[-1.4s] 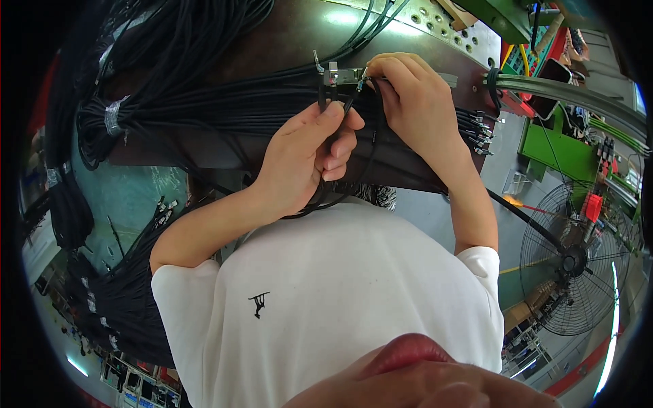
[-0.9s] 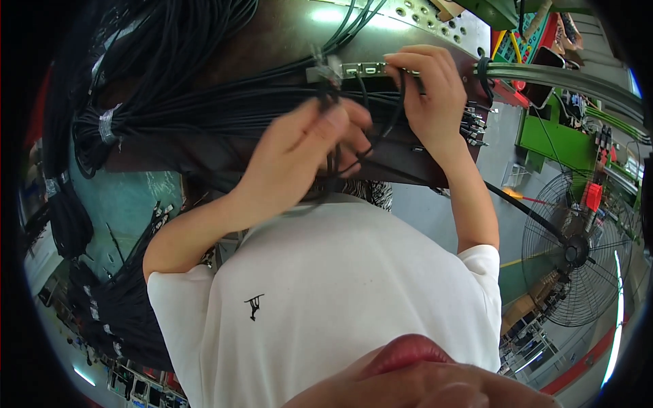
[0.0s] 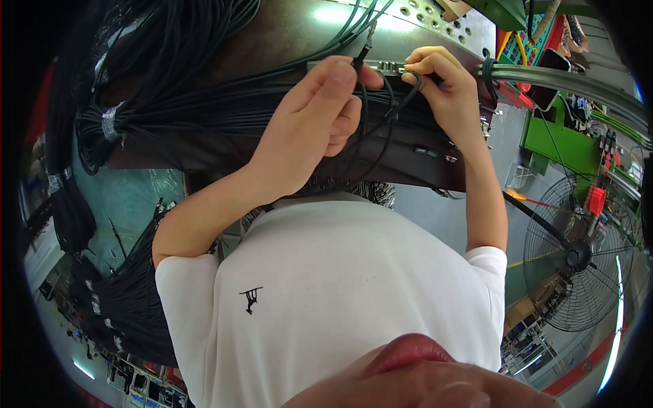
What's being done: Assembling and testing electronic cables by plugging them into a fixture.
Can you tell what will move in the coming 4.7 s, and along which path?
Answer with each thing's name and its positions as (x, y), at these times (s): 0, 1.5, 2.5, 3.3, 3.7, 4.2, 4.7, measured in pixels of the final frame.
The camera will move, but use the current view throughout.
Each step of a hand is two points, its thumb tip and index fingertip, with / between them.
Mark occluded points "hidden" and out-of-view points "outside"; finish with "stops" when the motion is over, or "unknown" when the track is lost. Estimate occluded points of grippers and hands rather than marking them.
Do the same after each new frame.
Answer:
slotted metal fixture bar: hidden hidden hidden outside outside (363, 15) (363, 15)
bunch of black cables: (353, 26) (353, 26) (377, 4) outside (188, 15) hidden hidden
bunch of black cables: (365, 107) (385, 118) (375, 135) (375, 135) (375, 135) (371, 133) outside
black plastic molding runner: hidden hidden hidden hidden outside (367, 22) (367, 22)
left hand: (343, 65)/(373, 79) (327, 68)/(350, 57) outside outside outside/(145, 20) (285, 63)/(299, 84) outside
right hand: (407, 76)/(411, 70) (425, 93)/(424, 86) outside outside (439, 10)/(437, 10) (384, 86)/(384, 68) outside

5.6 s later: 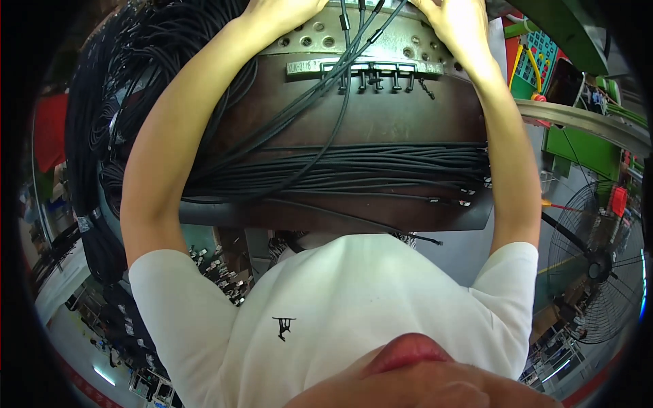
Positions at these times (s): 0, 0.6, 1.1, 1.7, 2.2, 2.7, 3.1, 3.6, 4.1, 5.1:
slotted metal fixture bar: (365, 66) (365, 66) (365, 66) (365, 66) (362, 66) (410, 88) (411, 80) (418, 100) (418, 100) (383, 128)
bunch of black cables: (355, 41) (333, 61) stops
bunch of black cables: hidden hidden hidden hidden hidden (413, 133) (425, 144) (442, 150) (486, 171) (352, 160)
black plastic molding runner: (369, 75) (369, 75) (369, 75) (369, 75) (366, 79) (424, 91) (418, 77) (435, 60) hidden hidden
left hand: outside (278, 244)/(276, 230) (252, 199)/(251, 197) (286, 217)/(275, 196) (364, 173)/(354, 121) (306, 131)/(305, 117) (405, 168)/(391, 147) (433, 168)/(423, 158) (484, 185)/(468, 183) (362, 161)/(377, 172)
right hand: outside (504, 198)/(517, 187) (445, 202)/(448, 196) (471, 195)/(480, 182) (374, 89)/(385, 44) (455, 83)/(467, 80) (435, 81)/(445, 79) (447, 72)/(445, 58) (526, 168)/(537, 158) (401, 129)/(405, 107)

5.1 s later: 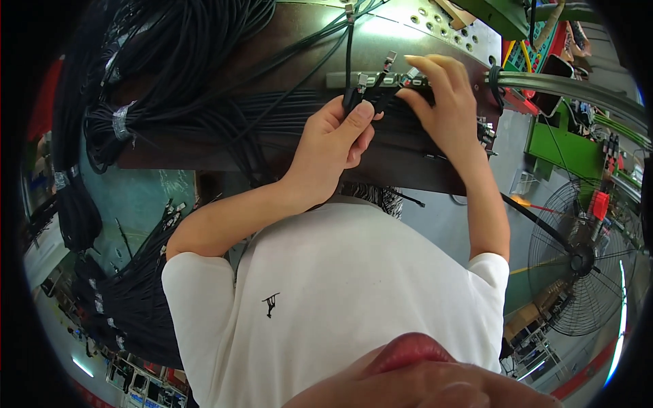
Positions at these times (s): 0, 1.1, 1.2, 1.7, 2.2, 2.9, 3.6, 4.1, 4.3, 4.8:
slotted metal fixture bar: (388, 80) (389, 76) (382, 79) (380, 78) (401, 83) (386, 77) (393, 74) stops
bunch of black cables: (337, 26) (337, 26) (337, 26) (337, 26) (337, 26) (337, 26) (337, 26) (337, 26) (385, 2) (374, 4)
bunch of black cables: (357, 102) (347, 120) (344, 118) (376, 123) (394, 125) (392, 137) (410, 136) (410, 130) stops
left hand: (368, 102)/(380, 118) (345, 87)/(370, 101) (343, 93)/(374, 111) (379, 106)/(397, 144) (396, 124)/(389, 160) (395, 168)/(387, 218) (379, 141)/(395, 114) outside outside outside
right hand: (403, 86)/(411, 62) (412, 81)/(411, 73) (404, 91)/(401, 84) (397, 104)/(388, 86) (405, 118)/(406, 94) (426, 89)/(422, 84) (438, 87)/(439, 81) (434, 94)/(432, 88) (434, 93)/(429, 87) (439, 93)/(430, 81)

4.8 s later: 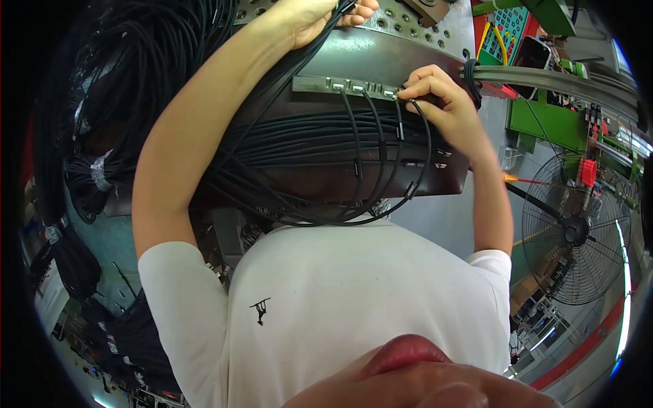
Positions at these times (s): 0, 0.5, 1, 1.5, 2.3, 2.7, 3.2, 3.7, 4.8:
slotted metal fixture bar: hidden hidden (350, 2) (356, 20) stops
slotted metal fixture bar: (363, 89) (368, 91) (368, 91) (353, 66) hidden hidden hidden outside hidden
bunch of black cables: (337, 15) (343, 9) (77, 125) hidden hidden hidden hidden hidden hidden
bunch of black cables: (384, 148) (388, 151) (388, 151) (366, 130) (341, 31) (344, 27) (343, 28) (341, 36) (341, 36)
black plastic molding runner: hidden hidden (352, 7) (351, 43) stops
left hand: outside outside (67, 62)/(90, 69) (366, 104)/(373, 121) outside outside outside (226, 208)/(221, 195) (203, 206)/(215, 179)
right hand: (414, 98)/(403, 87) outside (360, 20)/(361, 0) (379, 74)/(379, 57) outside outside outside (439, 176)/(447, 165) (493, 146)/(494, 137)

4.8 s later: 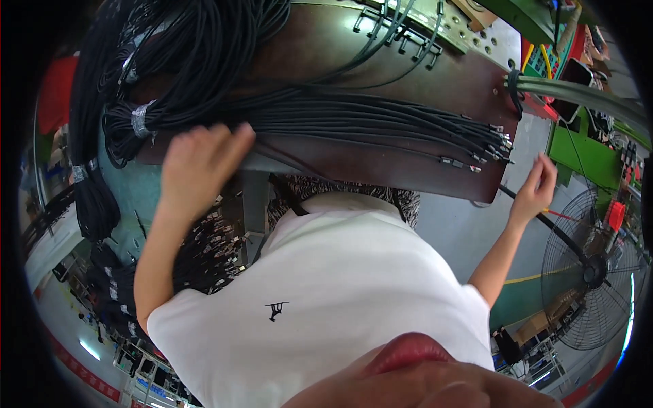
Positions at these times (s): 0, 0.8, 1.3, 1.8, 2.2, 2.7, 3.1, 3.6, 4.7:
slotted metal fixture bar: (413, 17) (420, 32) (424, 41) (422, 91) (430, 94) (428, 94) (404, 89) (409, 85) (432, 94)
bunch of black cables: hidden hidden (402, 150) (417, 135) (399, 121) (385, 109) (368, 101) (403, 125) (399, 127)
black plastic molding runner: (400, 35) (507, 92) hidden hidden hidden hidden hidden hidden hidden
left hand: (235, 167)/(252, 142) (414, 147)/(452, 123) (421, 177)/(432, 156) (431, 150)/(438, 149) (415, 137)/(418, 134) (399, 113)/(409, 123) (376, 107)/(397, 122) (405, 135)/(418, 157) (400, 126)/(412, 103)
right hand: (528, 159)/(530, 150) (498, 96)/(510, 78) (455, 53)/(453, 37) (468, 84)/(456, 78) (450, 99)/(434, 102) (429, 116)/(428, 90) (415, 95)/(414, 88) (428, 101)/(422, 89) (473, 107)/(465, 93)

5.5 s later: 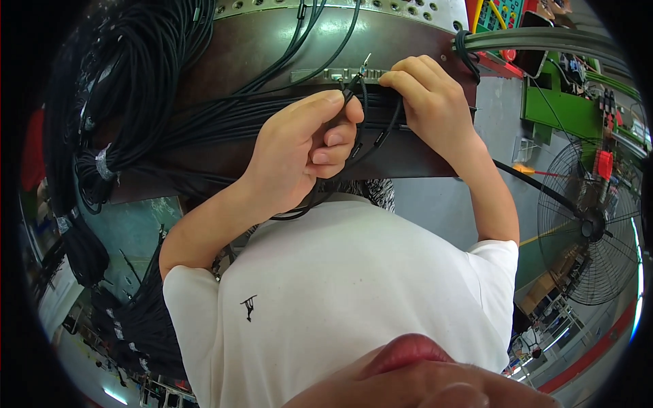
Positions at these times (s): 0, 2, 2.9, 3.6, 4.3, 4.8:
slotted metal fixture bar: (362, 75) (366, 76) (344, 73) hidden hidden outside
slotted metal fixture bar: hidden outside (319, 9) stops
bunch of black cables: (311, 22) (134, 110) hidden hidden hidden hidden
bunch of black cables: (352, 112) (361, 133) (348, 130) outside (302, 3) outside
black plastic molding runner: hidden outside (321, 20) stops
left hand: (333, 92)/(353, 116) (102, 52)/(102, 96) (324, 106)/(333, 122) outside outside (229, 207)/(245, 180)
right hand: (404, 91)/(392, 81) outside/(335, 4) (368, 80)/(367, 62) outside outside (511, 127)/(513, 114)

